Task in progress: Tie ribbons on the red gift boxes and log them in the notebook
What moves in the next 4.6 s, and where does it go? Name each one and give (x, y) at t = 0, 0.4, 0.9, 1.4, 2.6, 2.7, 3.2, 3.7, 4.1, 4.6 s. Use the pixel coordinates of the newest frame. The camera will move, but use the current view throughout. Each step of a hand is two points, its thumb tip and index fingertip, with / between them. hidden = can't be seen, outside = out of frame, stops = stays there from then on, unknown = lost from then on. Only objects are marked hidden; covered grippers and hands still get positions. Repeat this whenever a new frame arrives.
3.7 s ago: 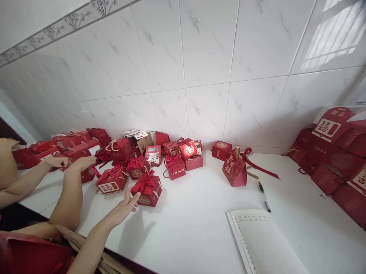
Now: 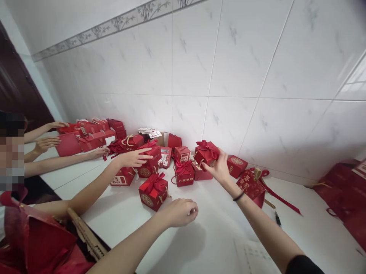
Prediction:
red gift box with bow and gold rope handle: (206, 154) (212, 223) (213, 226) (210, 224) (212, 251) (212, 251) (211, 248) (213, 248) stops
left hand: (193, 213)/(195, 215) (189, 210)/(183, 214) (206, 217)/(195, 220) (199, 239)/(198, 209) (213, 226)/(208, 228) (213, 227)/(207, 229) (208, 233)/(205, 232) stops
right hand: (204, 162)/(217, 147) (221, 254)/(224, 206) (228, 214)/(223, 222) (226, 220)/(225, 225) (229, 253)/(231, 262) (229, 254)/(229, 264) (207, 269)/outside (203, 267)/outside (236, 241)/(238, 263) (232, 256)/outside

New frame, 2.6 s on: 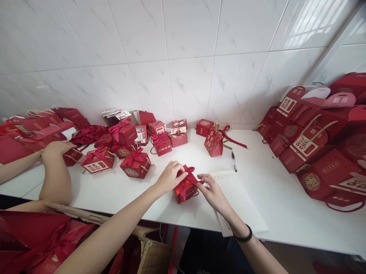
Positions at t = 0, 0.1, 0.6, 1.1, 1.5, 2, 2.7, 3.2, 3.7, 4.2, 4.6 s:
right hand: (197, 183)/(199, 188) (198, 184)/(199, 190) (184, 197)/(185, 206) (180, 196)/(181, 209) (201, 174)/(204, 187) (199, 183)/(203, 195) (190, 194)/(194, 206) (182, 197)/(187, 207) (179, 202)/(186, 211) (202, 177)/(207, 188) (200, 181)/(206, 192)

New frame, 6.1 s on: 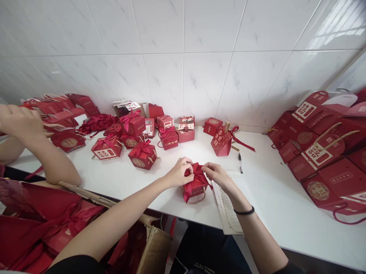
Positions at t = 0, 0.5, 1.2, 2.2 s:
left hand: (192, 175)/(191, 176) (192, 176)/(191, 175) (192, 175)/(192, 175) (183, 177)/(181, 178)

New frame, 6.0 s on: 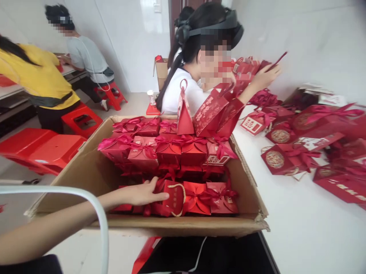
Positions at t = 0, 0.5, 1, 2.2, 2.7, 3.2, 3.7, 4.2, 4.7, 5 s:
red gift box with bow and red cord handle: (343, 181) (343, 181) (343, 181) (307, 256) (308, 260) (318, 268) outside outside outside outside

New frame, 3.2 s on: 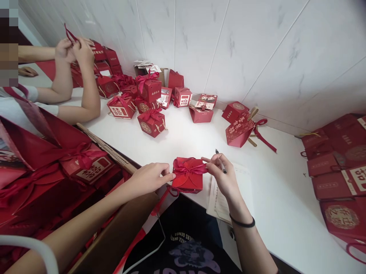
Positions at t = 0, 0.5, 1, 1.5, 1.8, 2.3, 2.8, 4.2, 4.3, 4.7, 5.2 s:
red gift box with bow and red cord handle: (188, 174) (191, 174) (191, 175) (191, 175) (190, 177) (191, 177) (193, 177) (194, 181) (193, 181) (193, 180) (194, 178)
black pen: (221, 161) (229, 163) (222, 169) (224, 170) (223, 171) (224, 170) (224, 170) (228, 178) (231, 177) (227, 177) (228, 179)
left hand: (174, 174)/(165, 181) (181, 170)/(174, 168) (186, 167)/(182, 169) (189, 160)/(182, 170) (188, 163)/(185, 168) (188, 164)/(185, 166) (184, 167)/(183, 169) (181, 188)/(172, 187) (185, 182)/(175, 179) (184, 167)/(177, 176) (181, 168)/(177, 175)
right hand: (207, 163)/(213, 164) (215, 159)/(217, 162) (206, 171)/(209, 169) (208, 172)/(211, 172) (209, 173)/(210, 173) (210, 171)/(211, 170) (214, 169)/(212, 171) (215, 175)/(215, 178) (216, 173)/(217, 175) (212, 175)/(216, 177) (215, 176)/(220, 181)

